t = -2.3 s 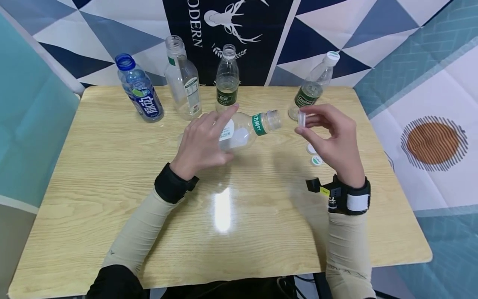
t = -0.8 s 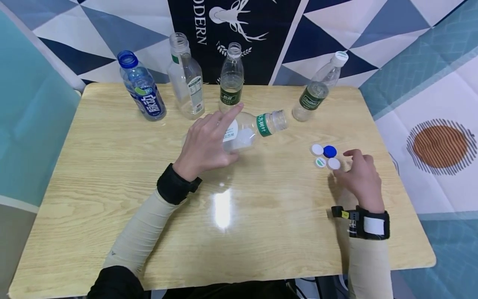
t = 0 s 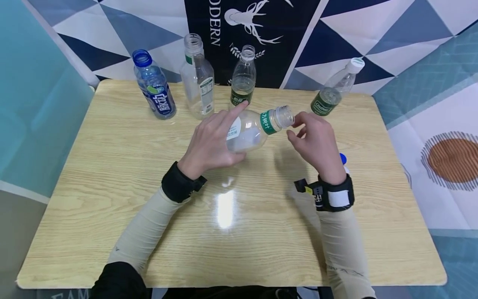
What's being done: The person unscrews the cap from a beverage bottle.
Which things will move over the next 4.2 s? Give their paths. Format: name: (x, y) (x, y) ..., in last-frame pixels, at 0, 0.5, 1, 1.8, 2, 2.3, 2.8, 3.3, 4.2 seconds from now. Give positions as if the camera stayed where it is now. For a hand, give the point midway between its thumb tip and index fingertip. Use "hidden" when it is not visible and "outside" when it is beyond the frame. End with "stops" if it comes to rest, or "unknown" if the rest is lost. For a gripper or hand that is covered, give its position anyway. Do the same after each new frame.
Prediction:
large clear bottle with green neck band: (244, 131) (242, 127) (247, 122) (295, 83) (295, 82) (291, 83) stops
left hand: (253, 130) (249, 126) (255, 120) (309, 81) (307, 80) (303, 80) (300, 82) (277, 123) (252, 129)
right hand: (299, 128) (289, 122) (306, 122) (350, 116) (349, 117) (346, 117) (347, 117) (314, 125) (293, 133)

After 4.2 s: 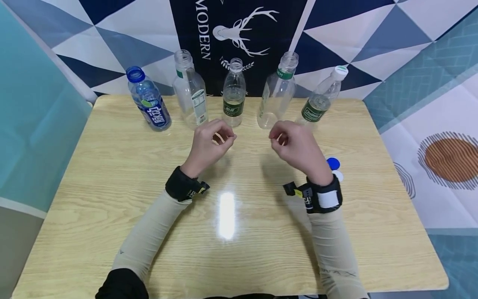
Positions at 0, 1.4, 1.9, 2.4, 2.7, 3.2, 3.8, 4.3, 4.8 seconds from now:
small clear bottle with dark green label: (320, 101) (323, 98) (330, 118) (281, 137) (253, 144) (233, 145) (234, 145) (233, 149) (231, 143)
white bottle cap with green logo: (340, 72) (339, 73) (360, 92) (314, 118) (284, 128) hidden hidden hidden (269, 136)
left hand: (241, 137) (335, 96) (344, 116) (297, 136) (268, 144) (247, 139) (248, 142) (250, 146) (245, 139)
right hand: (281, 139) (362, 128) (362, 123) (331, 116) (299, 123) (280, 133) (285, 136) (281, 136) (285, 133)

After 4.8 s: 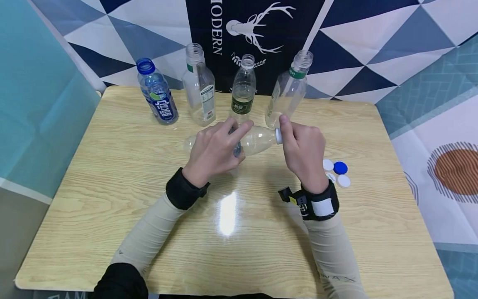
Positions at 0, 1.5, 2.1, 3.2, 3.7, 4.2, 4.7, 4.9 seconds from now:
white bottle cap with green logo: (279, 136) (280, 138) (282, 131) (282, 128) (291, 129) (351, 154) (339, 190) (337, 194)
right hand: (296, 135) (296, 137) (288, 129) (287, 126) (297, 130) (356, 154) (343, 193) (341, 196)

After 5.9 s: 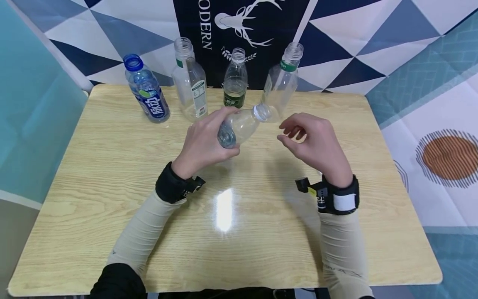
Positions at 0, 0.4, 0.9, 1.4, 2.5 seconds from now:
small clear bottle with dark green label: (232, 132) (228, 127) (262, 118) (325, 99) (320, 90)
left hand: (246, 129) (243, 124) (281, 119) (341, 99) (331, 90)
right hand: (289, 134) (287, 133) (329, 124) (360, 117) (352, 117)

